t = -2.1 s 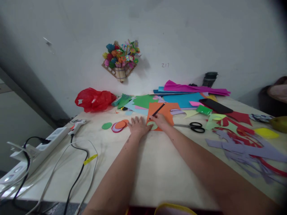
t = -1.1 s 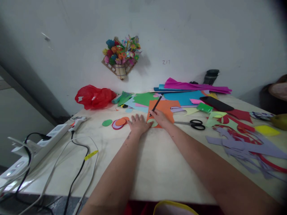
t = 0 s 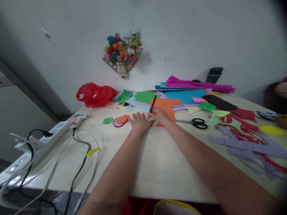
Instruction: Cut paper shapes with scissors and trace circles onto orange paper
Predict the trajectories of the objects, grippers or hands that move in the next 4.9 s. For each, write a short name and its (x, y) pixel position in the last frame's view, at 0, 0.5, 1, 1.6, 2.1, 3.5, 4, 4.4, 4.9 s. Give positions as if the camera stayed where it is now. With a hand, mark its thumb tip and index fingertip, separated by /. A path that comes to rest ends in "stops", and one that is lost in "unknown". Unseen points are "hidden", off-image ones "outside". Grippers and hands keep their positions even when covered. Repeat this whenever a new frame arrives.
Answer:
black pencil: (153, 105) (152, 105) (152, 105) (152, 105) (153, 105) (157, 104) (159, 104) stops
right hand: (147, 113)/(149, 115) (147, 114)/(149, 116) (147, 114)/(149, 115) (147, 113)/(150, 115) (148, 113)/(151, 115) (151, 111)/(154, 114) (153, 111)/(154, 114) stops

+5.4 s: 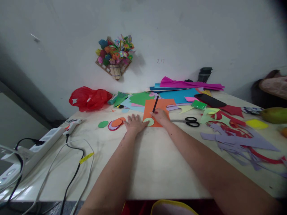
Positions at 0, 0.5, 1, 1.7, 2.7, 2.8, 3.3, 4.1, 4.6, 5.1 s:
right hand: (150, 113)/(152, 115) (151, 113)/(153, 116) (152, 113)/(153, 116) (153, 114)/(154, 117) (152, 116)/(153, 116) (151, 117)/(152, 117) stops

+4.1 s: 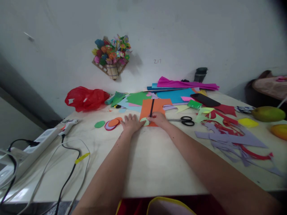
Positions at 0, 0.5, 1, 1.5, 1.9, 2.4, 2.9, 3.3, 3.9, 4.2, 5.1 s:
right hand: (147, 118)/(148, 118) (147, 118)/(148, 118) (148, 118)/(150, 119) (148, 117)/(151, 120) (149, 116)/(151, 119) (150, 115)/(152, 118) (149, 114)/(151, 118) (148, 113)/(151, 116) (145, 120)/(145, 121) stops

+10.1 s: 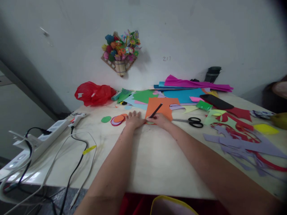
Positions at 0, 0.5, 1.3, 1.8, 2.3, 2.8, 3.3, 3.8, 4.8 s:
right hand: (147, 120)/(147, 119) (147, 119)/(147, 119) (147, 119)/(147, 120) (148, 119)/(148, 119) (149, 119)/(149, 119) (150, 119)/(149, 119) (150, 116)/(150, 118) (147, 112)/(148, 115) (146, 115)/(147, 117)

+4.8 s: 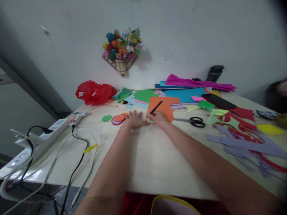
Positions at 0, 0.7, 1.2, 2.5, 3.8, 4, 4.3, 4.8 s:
black pencil: (155, 108) (154, 109) (154, 108) (154, 107) (165, 104) (157, 107) (155, 108) (154, 108)
right hand: (147, 114)/(148, 117) (146, 114)/(148, 117) (146, 115)/(148, 117) (147, 116)/(148, 118) (153, 107)/(153, 110) (148, 112)/(150, 114) (147, 114)/(147, 116) (146, 115)/(148, 115)

